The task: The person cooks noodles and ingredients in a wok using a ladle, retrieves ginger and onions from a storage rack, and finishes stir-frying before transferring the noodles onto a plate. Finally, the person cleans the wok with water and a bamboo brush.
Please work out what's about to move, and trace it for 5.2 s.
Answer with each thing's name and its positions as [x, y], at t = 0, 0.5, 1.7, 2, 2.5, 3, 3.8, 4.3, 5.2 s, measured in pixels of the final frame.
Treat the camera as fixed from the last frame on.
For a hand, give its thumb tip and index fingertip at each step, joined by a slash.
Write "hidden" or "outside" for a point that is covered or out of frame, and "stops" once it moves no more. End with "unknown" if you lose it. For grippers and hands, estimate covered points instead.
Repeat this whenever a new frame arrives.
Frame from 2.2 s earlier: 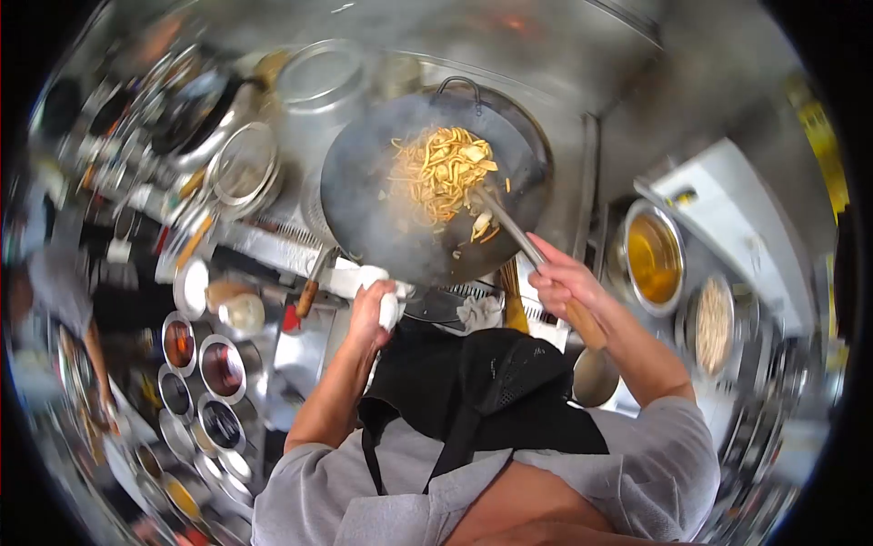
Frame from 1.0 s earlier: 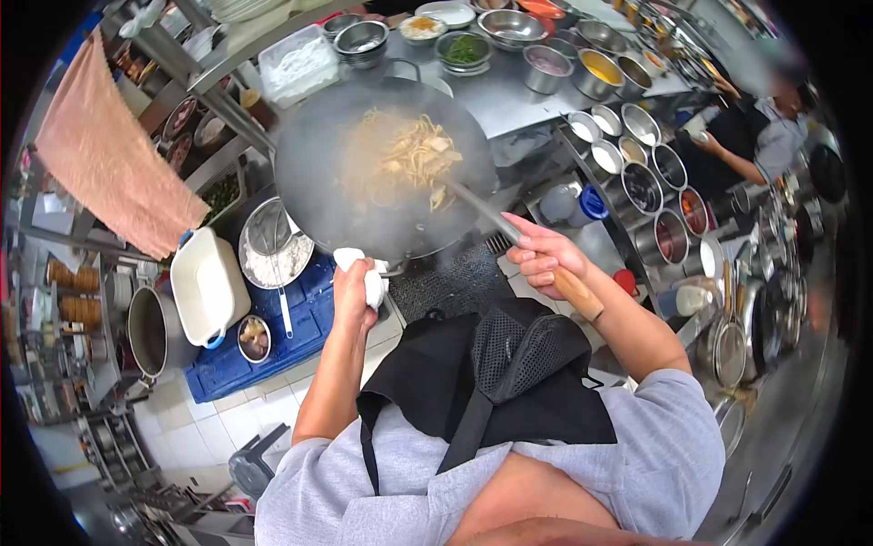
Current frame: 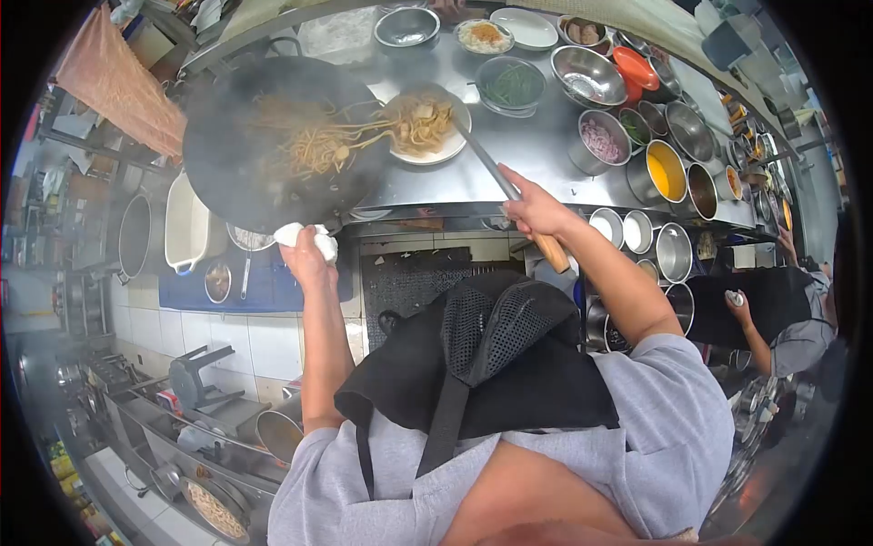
black wok: [284, 143] [295, 134] [296, 130] [304, 125] [302, 127] [307, 120] [299, 125] [285, 140] [411, 174]
long metal ladle with wooden handle: [491, 167] [407, 99] [439, 147] [416, 97] [472, 128] [412, 119] [412, 117] [499, 110] [491, 285]
folded white cloth: [308, 240] [313, 231] [305, 219] [312, 211] [305, 206] [303, 208] [288, 216] [276, 226] [281, 245]
stir-fried noodles: [368, 136] [313, 135] [313, 135] [347, 131] [430, 150] [433, 147] stops
left hand: [310, 225]/[303, 226] [317, 217]/[308, 215] [312, 201]/[305, 203] [318, 195]/[312, 197] [311, 191]/[306, 193] [312, 193]/[303, 192] [293, 202]/[288, 202] [280, 210]/[274, 211] [292, 237]/[299, 241]
right hand: [506, 206]/[500, 170] [442, 152]/[432, 104] [533, 173]/[490, 151] [470, 147]/[445, 110] [569, 153]/[527, 136] [515, 156]/[470, 131] [507, 151]/[464, 127] [591, 142]/[549, 118] [457, 374]/[470, 358]

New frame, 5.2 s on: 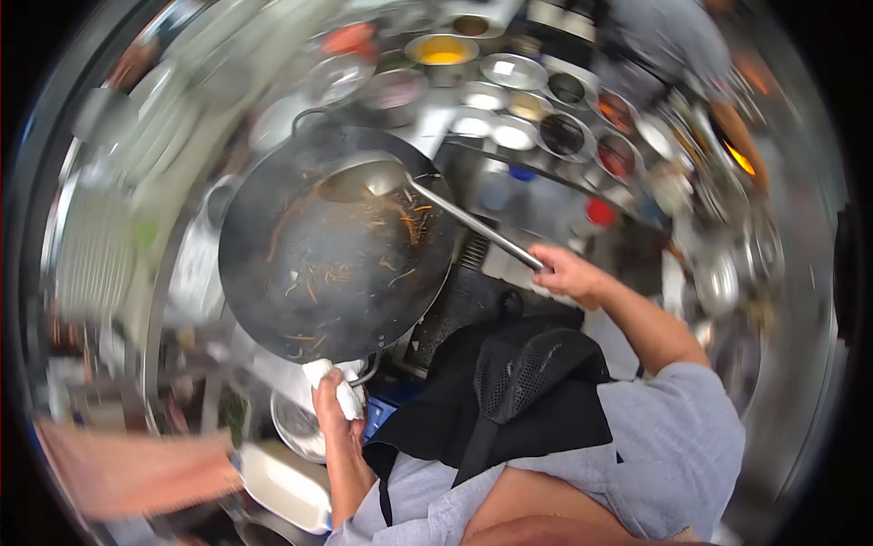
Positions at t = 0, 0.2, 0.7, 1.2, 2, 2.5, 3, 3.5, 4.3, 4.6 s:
black wok: [337, 243] [436, 225] [697, 368] [731, 390] stops
long metal ladle with wooden handle: [464, 217] [633, 294] [695, 516] [797, 393] [807, 273] [813, 252] [820, 385] [779, 421] [804, 265] [790, 223]
folded white cloth: [336, 386] [345, 373] [651, 372] [713, 363] [662, 304] [663, 297] [663, 297] [667, 304] [663, 296] [663, 296]
perforated metal skimmer: hidden hidden hidden [703, 276] [703, 276] [703, 276] [703, 276] [703, 276] [717, 266] [733, 243]
left hand: [332, 370]/[341, 368] [353, 357]/[362, 359] [672, 373]/[664, 374] [726, 368]/[717, 373] [652, 306]/[668, 296] [656, 267]/[665, 253] [672, 281]/[685, 276] [658, 300]/[678, 290] [673, 263]/[670, 260] [675, 241]/[679, 240]
right hand: [534, 283]/[525, 266] [612, 371]/[618, 326] outside/[582, 541] [716, 441]/[731, 441] [769, 293]/[786, 296] [807, 268]/[806, 271] [798, 415]/[797, 411] [707, 477]/[709, 466] [772, 283]/[786, 290] [780, 225]/[781, 224]

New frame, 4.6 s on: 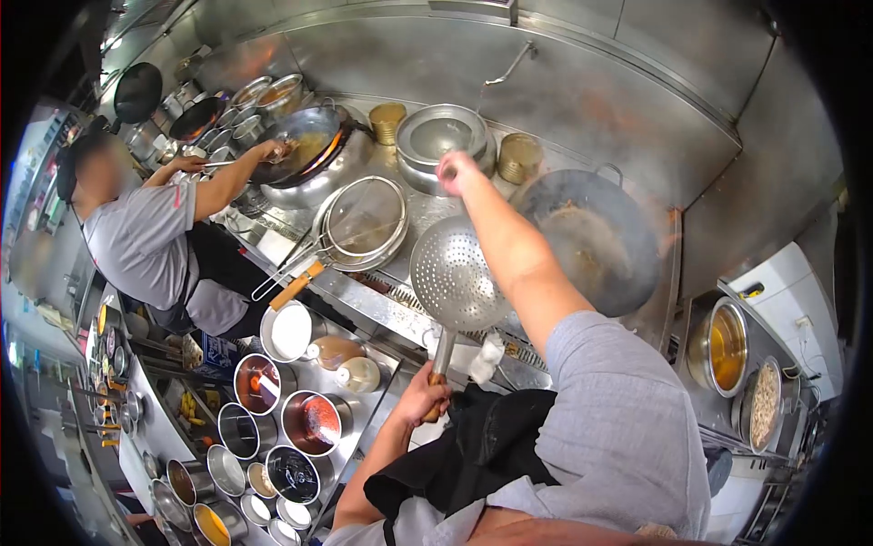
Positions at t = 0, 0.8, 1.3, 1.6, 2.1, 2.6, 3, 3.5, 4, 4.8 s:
long metal ladle with wooden handle: [447, 157] [673, 238] [694, 309] [699, 320] [696, 316] [651, 380] [657, 367] stops
folded white cloth: [487, 356] [487, 356] [487, 356] [487, 356] [487, 356] [494, 349] [499, 343] [578, 321] [533, 286] [533, 276]
perforated metal skimmer: [457, 274] [564, 214] [606, 243] [537, 186] [464, 282] [468, 270] stops
bamboo wok brush: [610, 384] [610, 384] [610, 384] [610, 384] [610, 384] [610, 384] [617, 387] [584, 265] [616, 270] [580, 282]
left hand: [452, 390]/[448, 371] [558, 295]/[555, 293] [602, 300]/[600, 299] [526, 312]/[512, 271] [456, 367]/[453, 353] [492, 365]/[482, 335] [501, 354]/[498, 329] [580, 306]/[573, 309] [541, 270]/[521, 272] [545, 278]/[518, 267]
right hand: [444, 163]/[442, 160] [668, 246]/[662, 239] [658, 344]/[656, 313] [649, 377]/[661, 338] [650, 383]/[671, 348] [613, 443]/[633, 420] [620, 402]/[630, 386] [604, 275]/[601, 261] [621, 268]/[619, 262] [596, 286]/[595, 273]

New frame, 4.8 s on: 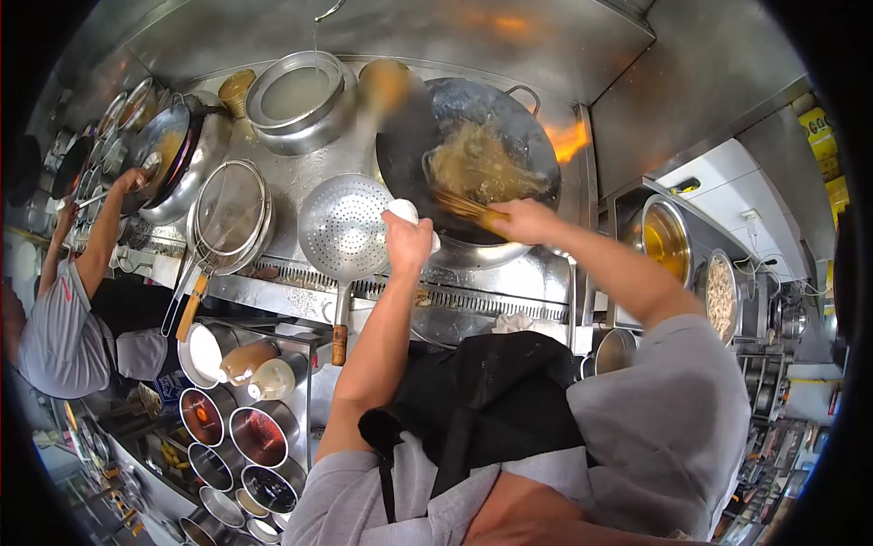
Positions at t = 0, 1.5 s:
folded white cloth: [411, 222] [390, 204]
bamboo wok brush: [472, 212] [440, 183]
left hand: [424, 221]/[392, 217] [411, 202]/[386, 196]
right hand: [490, 216]/[487, 199] [472, 212]/[470, 187]

